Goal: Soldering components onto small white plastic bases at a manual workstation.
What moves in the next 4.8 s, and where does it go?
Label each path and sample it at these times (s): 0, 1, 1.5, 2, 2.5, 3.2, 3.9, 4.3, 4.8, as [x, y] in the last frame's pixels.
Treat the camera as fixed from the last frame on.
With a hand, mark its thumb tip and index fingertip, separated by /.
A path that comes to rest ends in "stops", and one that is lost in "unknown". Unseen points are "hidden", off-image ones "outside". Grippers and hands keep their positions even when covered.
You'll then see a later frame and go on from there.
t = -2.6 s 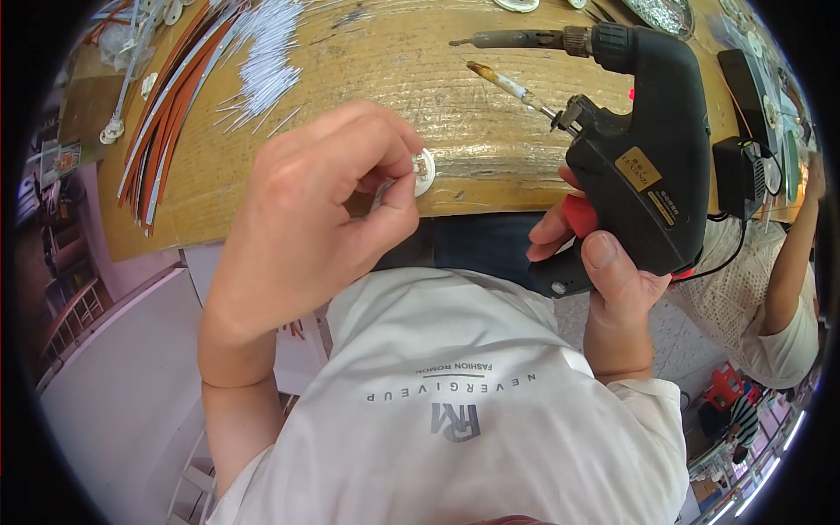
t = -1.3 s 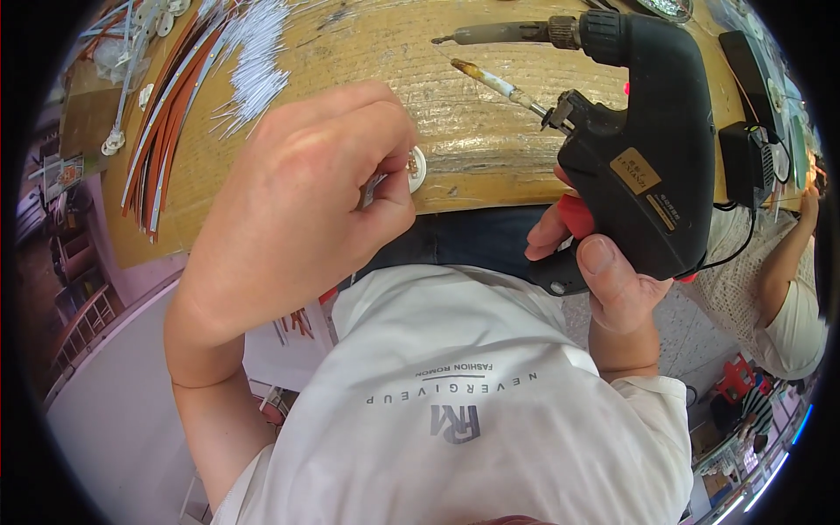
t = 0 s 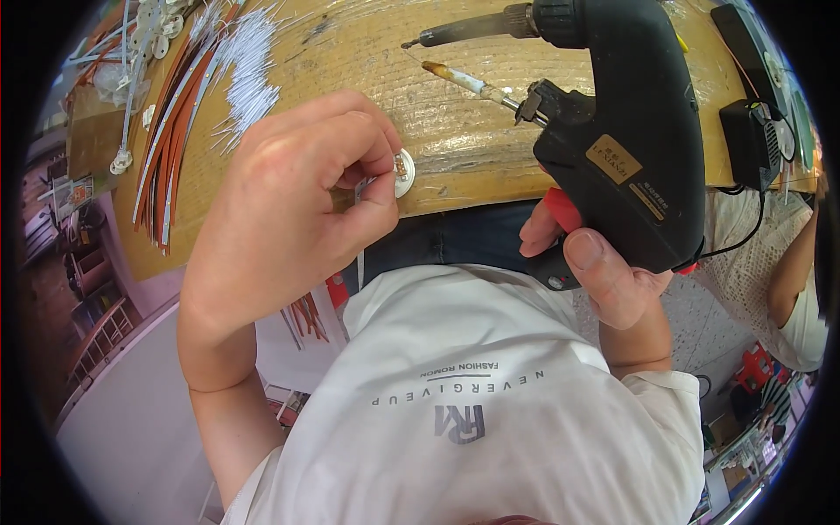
black soldering gun: [619, 142] [575, 210] [571, 211] [578, 210] [595, 198] [662, 162] [668, 44] [634, 48] [637, 48]
round white plastic base: [400, 173] [399, 174] [399, 175] [399, 173] [400, 174] [390, 172] [278, 259] hidden hidden
thin LED strip: [361, 262] [357, 263] [357, 264] [357, 262] [357, 264] [291, 304] [269, 318] hidden hidden
left hand: [371, 178]/[369, 174] [376, 184]/[375, 179] [375, 183]/[373, 179] [375, 182]/[373, 178] [378, 180]/[375, 179] [371, 200]/[357, 193] [271, 274]/[266, 275] [326, 300]/[321, 286] outside
right hand: [566, 248]/[557, 179] [551, 284]/[541, 246] [551, 288]/[537, 252] [559, 287]/[540, 254] [578, 277]/[557, 229] [627, 254]/[579, 201] [657, 138]/[597, 89] [618, 126]/[572, 81] [620, 127]/[576, 80]

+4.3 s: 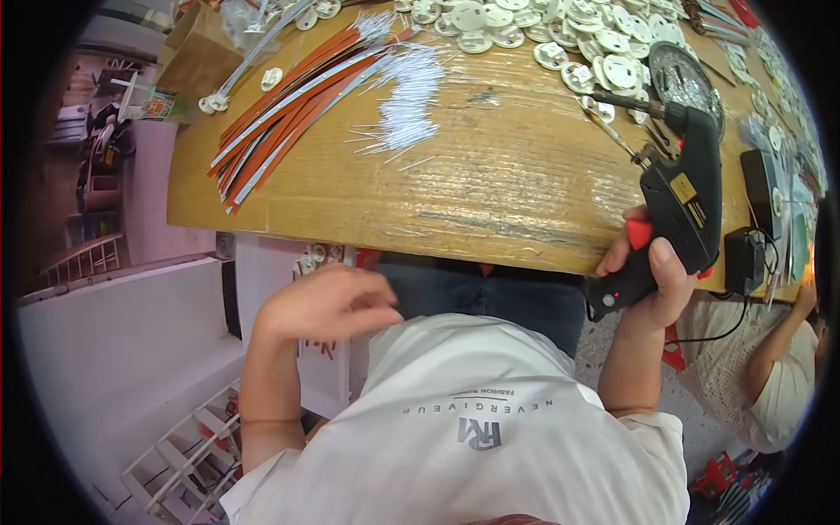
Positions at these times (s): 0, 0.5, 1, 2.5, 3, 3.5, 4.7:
black soldering gun: [682, 190] [683, 189] [682, 203] [687, 196] [672, 212] [617, 236] [633, 229]
short white wire: hidden hidden hidden [425, 160] [455, 187] [467, 199] hidden
left hand: [382, 316]/[380, 302] [472, 10]/[462, 2] [457, 231]/[469, 216] [421, 168]/[416, 161] [441, 190]/[438, 186] [444, 203]/[451, 193] unknown
right hand: [662, 239]/[637, 201] [662, 239]/[639, 201] [656, 250]/[637, 207] [654, 247]/[640, 205] [640, 271]/[635, 217] [595, 302]/[608, 232] [616, 298]/[611, 248]

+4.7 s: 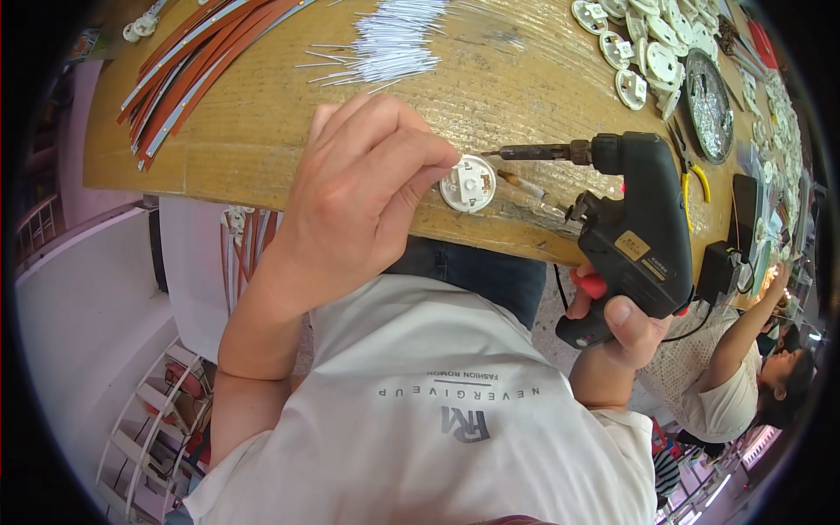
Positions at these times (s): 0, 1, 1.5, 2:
black soldering gun: [639, 230] [596, 167] [665, 205] [607, 167]
round white plastic base: [467, 184] [450, 173] stops
short white wire: hidden [411, 167] [478, 165] [456, 157]
right hand: [613, 304]/[606, 240] [577, 258]/[514, 185] [623, 290]/[537, 204] [567, 272]/[511, 187]

